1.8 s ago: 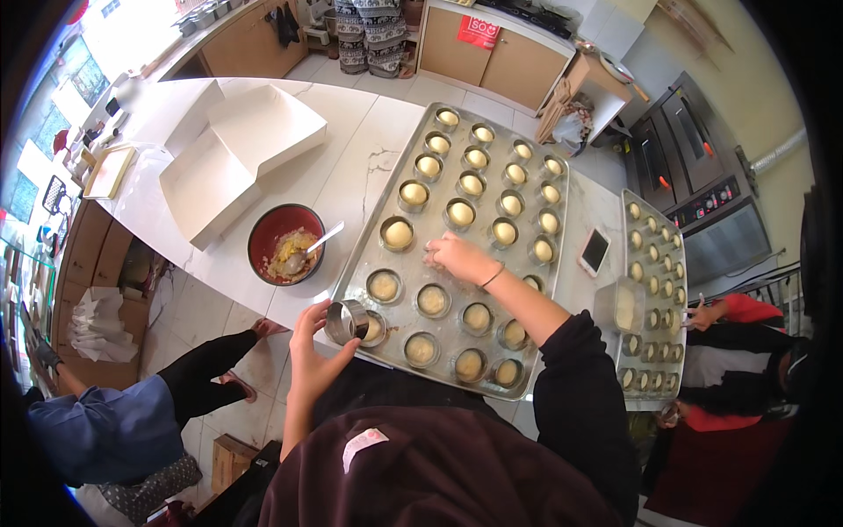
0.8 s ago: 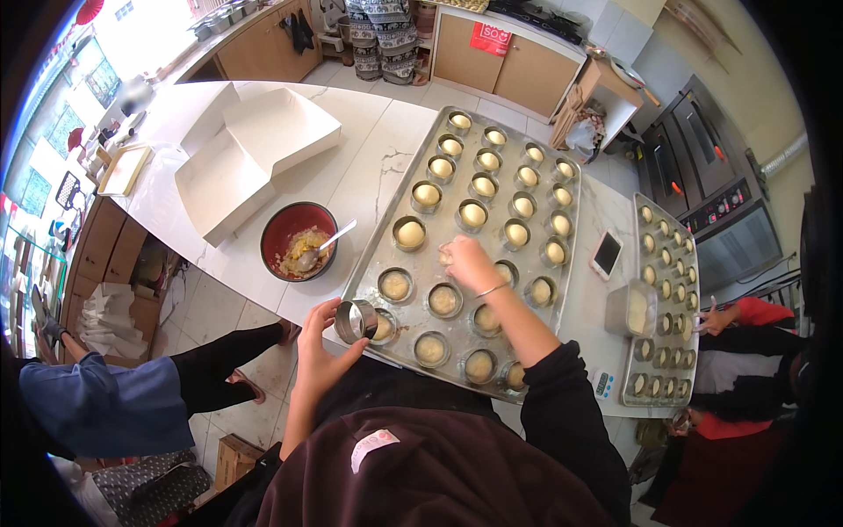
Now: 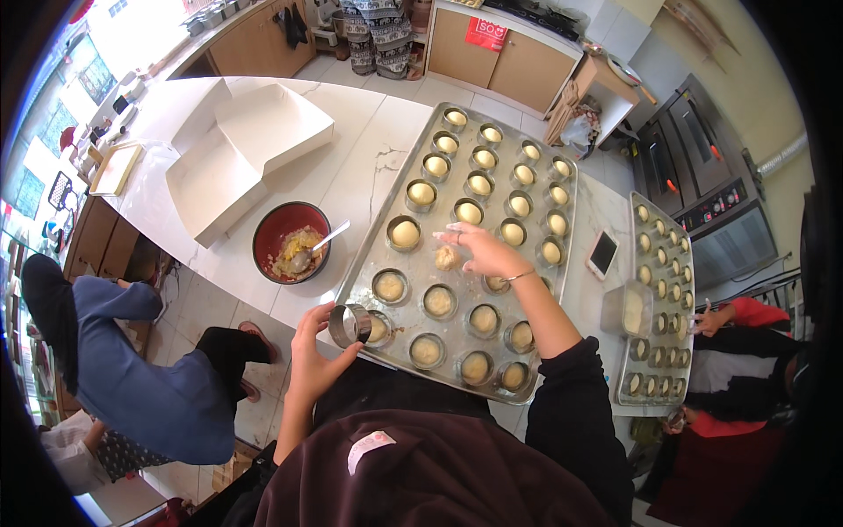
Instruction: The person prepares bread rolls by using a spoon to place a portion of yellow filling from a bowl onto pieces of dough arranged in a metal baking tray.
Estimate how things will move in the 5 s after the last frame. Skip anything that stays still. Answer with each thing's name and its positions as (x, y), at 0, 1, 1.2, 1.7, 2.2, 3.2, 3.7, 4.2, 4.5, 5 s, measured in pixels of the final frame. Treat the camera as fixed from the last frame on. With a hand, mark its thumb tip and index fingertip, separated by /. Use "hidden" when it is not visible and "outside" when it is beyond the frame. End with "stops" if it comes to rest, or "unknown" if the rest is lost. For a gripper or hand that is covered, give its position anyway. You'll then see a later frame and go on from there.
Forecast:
metal ring mold: (352, 320) (364, 309) (366, 310) (450, 257) stops
metal ring mold: (403, 233) (403, 233) (403, 233) (403, 233) (403, 233) (402, 240) (339, 309) (318, 309) (316, 309) (323, 302)
right hand: (457, 269)/(440, 244) (446, 266)/(431, 260) (447, 268)/(434, 262) (526, 296)/(533, 258) (587, 327)/(594, 310) (643, 309)/(650, 298) (407, 263)/(411, 237) (389, 262)/(407, 239) (388, 255)/(406, 236) (414, 246)/(408, 230)

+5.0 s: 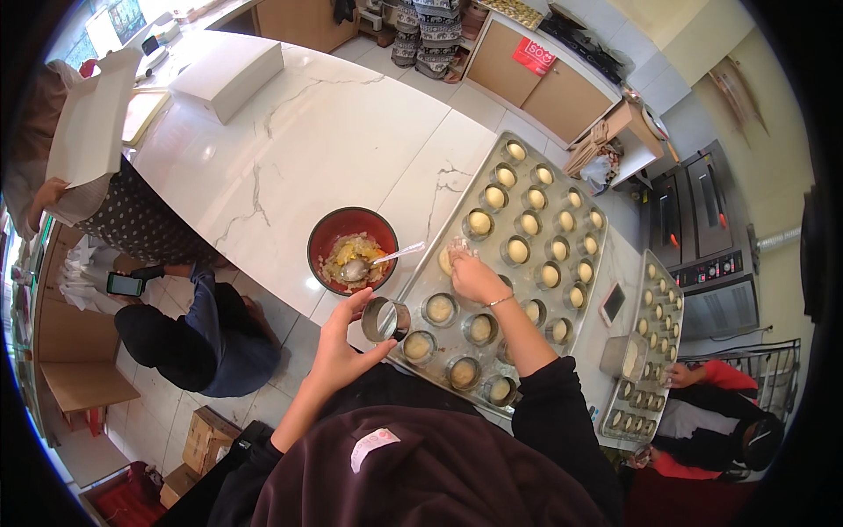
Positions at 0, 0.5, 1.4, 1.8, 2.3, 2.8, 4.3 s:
right hand: (456, 267)/(450, 249) (441, 286)/(453, 263) (466, 289)/(451, 268) (464, 287)/(444, 269) (463, 278)/(445, 267) (470, 269)/(452, 256) (484, 292)/(474, 278)

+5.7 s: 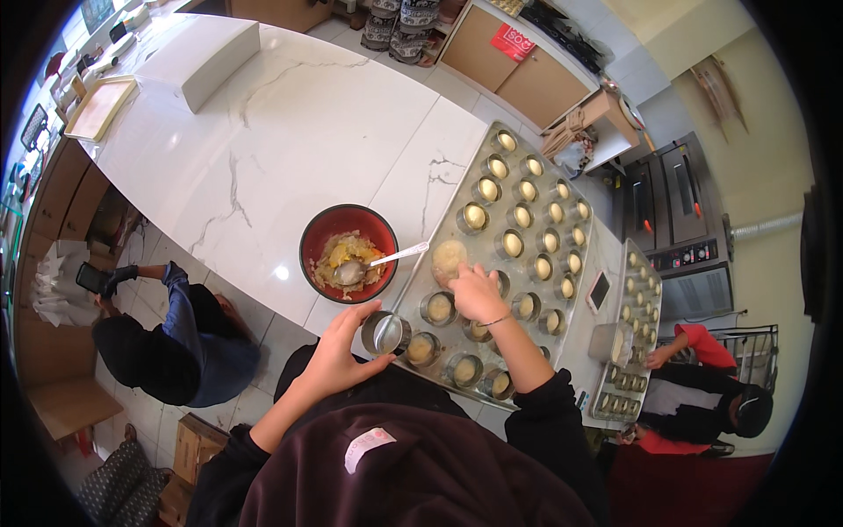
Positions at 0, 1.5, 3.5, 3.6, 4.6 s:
right hand: (464, 291)/(448, 286) (464, 282)/(466, 275) (481, 287)/(464, 272) (459, 273)/(445, 263) (469, 263)/(446, 251)

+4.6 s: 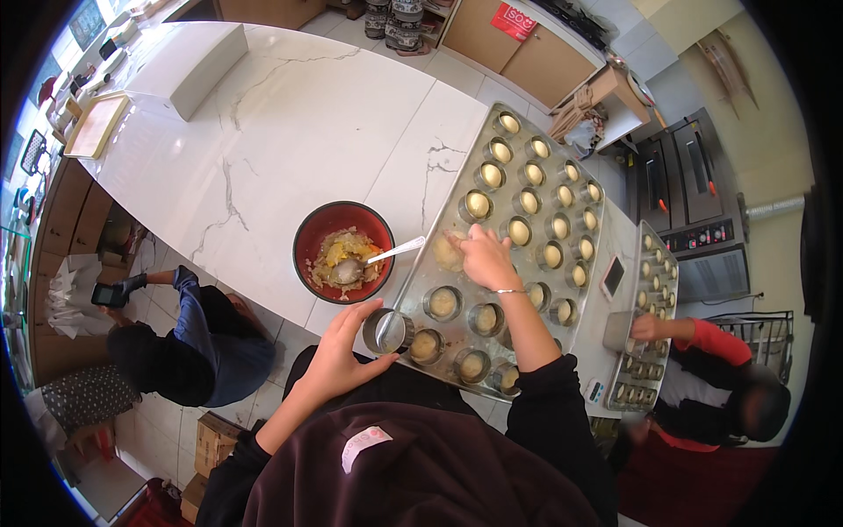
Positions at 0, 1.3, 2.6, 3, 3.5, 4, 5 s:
metal ring mold: (387, 331) hidden (403, 357) (401, 354) (407, 347) (406, 343) (401, 340)
right hand: (474, 252)/(451, 240) (452, 261)/(443, 242) (440, 254)/(440, 237) (454, 250)/(440, 236) (448, 254)/(437, 247) (450, 258)/(442, 245) (455, 266)/(441, 247)

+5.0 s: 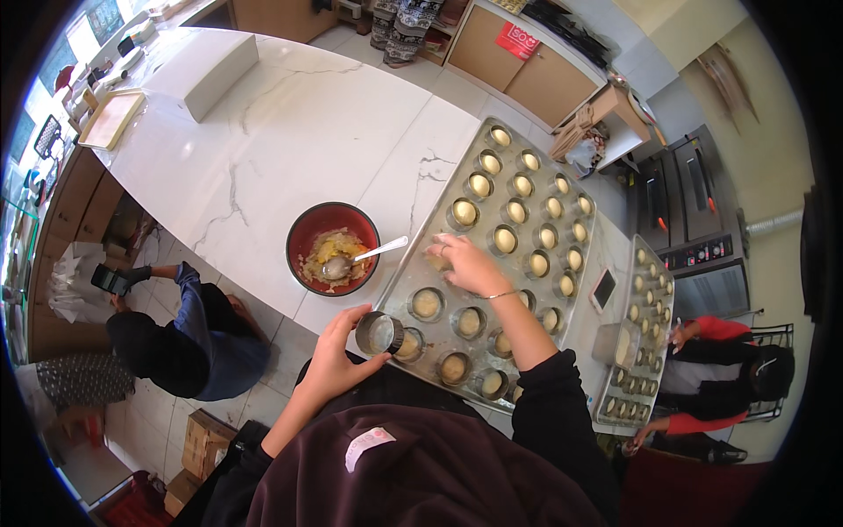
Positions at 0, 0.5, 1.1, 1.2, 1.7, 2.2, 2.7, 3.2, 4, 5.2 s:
metal ring mold: (384, 333) (381, 332) (353, 339) (346, 336) (349, 341) (348, 341) (347, 342) (357, 340) (434, 281) (443, 257)
right hand: (444, 271)/(431, 252) (441, 265)/(429, 256) (447, 262)/(434, 253) (443, 266)/(432, 252) (444, 250)/(440, 242) (448, 258)/(439, 245) (453, 266)/(441, 251) (455, 271)/(437, 245) (524, 298)/(533, 276) (534, 431)/(542, 422)

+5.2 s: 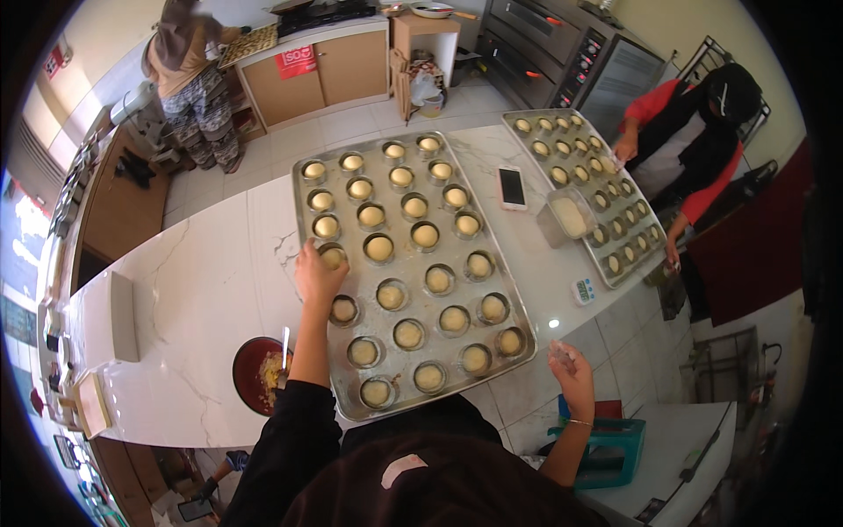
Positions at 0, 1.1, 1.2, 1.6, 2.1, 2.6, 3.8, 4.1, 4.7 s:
metal ring mold: (332, 258) (378, 348) (380, 347) (372, 368) (368, 387) (326, 419) (278, 431) (273, 435) (266, 436)
left hand: (343, 265)/(314, 239) (388, 366)/(336, 340) (389, 367)/(336, 340) (381, 386)/(329, 363) (382, 401)/(322, 387) (346, 430)/(287, 425) (303, 439)/(246, 439) (298, 444)/(246, 444) (290, 445)/(238, 445)
right hand: (552, 361)/(555, 346) (563, 213)/(563, 204) (563, 215)/(564, 207) (562, 211)/(566, 206) (572, 205)/(575, 203) (587, 200)/(591, 198) (342, 275)/(333, 250) (351, 280)/(342, 258) (347, 284)/(337, 267)

